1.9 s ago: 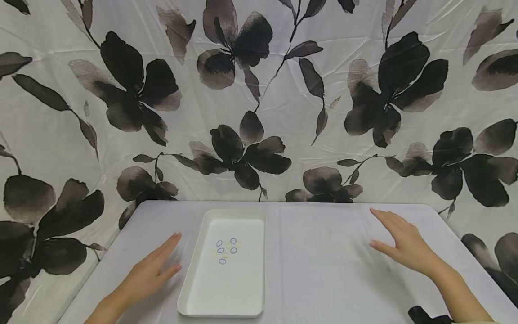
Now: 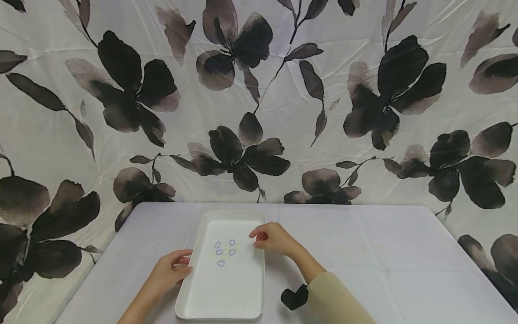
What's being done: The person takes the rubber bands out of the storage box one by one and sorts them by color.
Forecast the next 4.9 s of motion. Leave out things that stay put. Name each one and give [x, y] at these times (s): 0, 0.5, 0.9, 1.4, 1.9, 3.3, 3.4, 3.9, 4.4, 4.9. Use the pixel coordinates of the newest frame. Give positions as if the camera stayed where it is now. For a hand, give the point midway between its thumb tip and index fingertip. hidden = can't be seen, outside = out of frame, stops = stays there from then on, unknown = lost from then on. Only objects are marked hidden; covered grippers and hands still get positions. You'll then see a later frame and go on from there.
yellow rubber band: [237, 247] [237, 247] [237, 247] [237, 247] [236, 248] [236, 246] [237, 245] [240, 240] [245, 238] [262, 233]
right hand: [245, 240] [237, 239] [230, 239] [231, 243] [232, 246] [229, 242] [230, 242] [234, 237] [238, 234] [255, 228]

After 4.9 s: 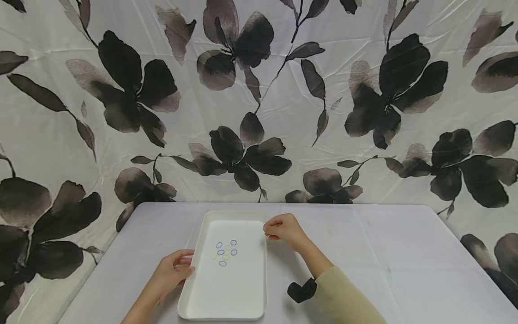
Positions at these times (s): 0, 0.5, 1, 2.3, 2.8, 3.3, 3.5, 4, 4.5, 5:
yellow rubber band: [264, 233] [278, 233] [283, 238] stops
right hand: [256, 227] [270, 227] [275, 233] [273, 226] [257, 224] [241, 229] [235, 233] [228, 242] [227, 248] [229, 251]

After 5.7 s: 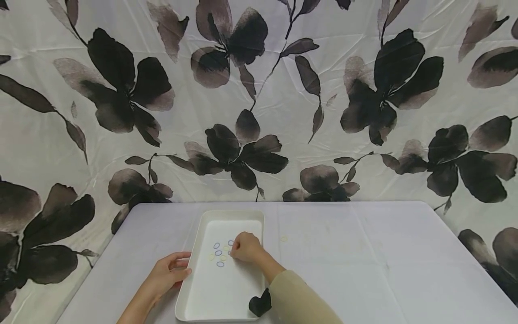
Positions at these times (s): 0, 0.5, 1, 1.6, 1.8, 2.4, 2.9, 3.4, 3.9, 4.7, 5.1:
blue rubber band: [230, 253] [232, 252] [233, 250] [240, 240] [244, 240] [260, 240] [270, 244] [279, 252] [282, 259] stops
right hand: [227, 252] [228, 250] [231, 247] [235, 240] [238, 238] [253, 239] [263, 241] [270, 249] [274, 255] stops

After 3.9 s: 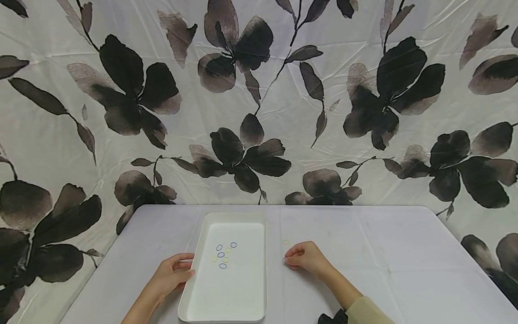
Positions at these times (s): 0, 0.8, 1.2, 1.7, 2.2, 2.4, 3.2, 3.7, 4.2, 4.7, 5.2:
right hand: [277, 258] [276, 259] [280, 259] [284, 247] [270, 235] [263, 231] [245, 230] [234, 233] [231, 238] [230, 239] [229, 244]

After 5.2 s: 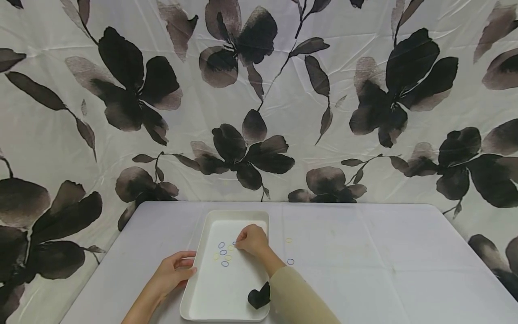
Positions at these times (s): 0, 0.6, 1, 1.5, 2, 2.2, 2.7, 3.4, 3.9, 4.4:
blue rubber band: [235, 244] [236, 243] [236, 240] [236, 237] [241, 236] [242, 236] [251, 235] [269, 239] [282, 243] [296, 249]
right hand: [230, 243] [233, 243] [232, 241] [232, 239] [236, 237] [238, 236] [246, 235] [263, 238] [276, 241] [289, 246]

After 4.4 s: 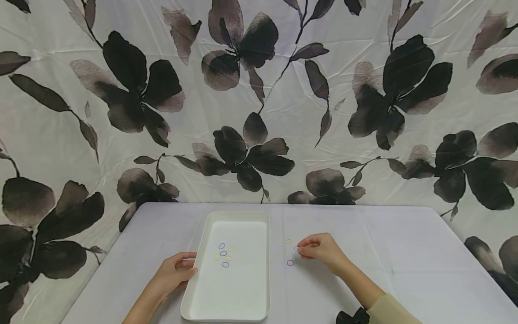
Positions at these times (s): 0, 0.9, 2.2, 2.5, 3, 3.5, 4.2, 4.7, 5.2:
blue rubber band: [296, 249] [302, 259] stops
right hand: [290, 247] [294, 257] [294, 256] [290, 247] [277, 232] [259, 227] [240, 231] [230, 239] [225, 245]

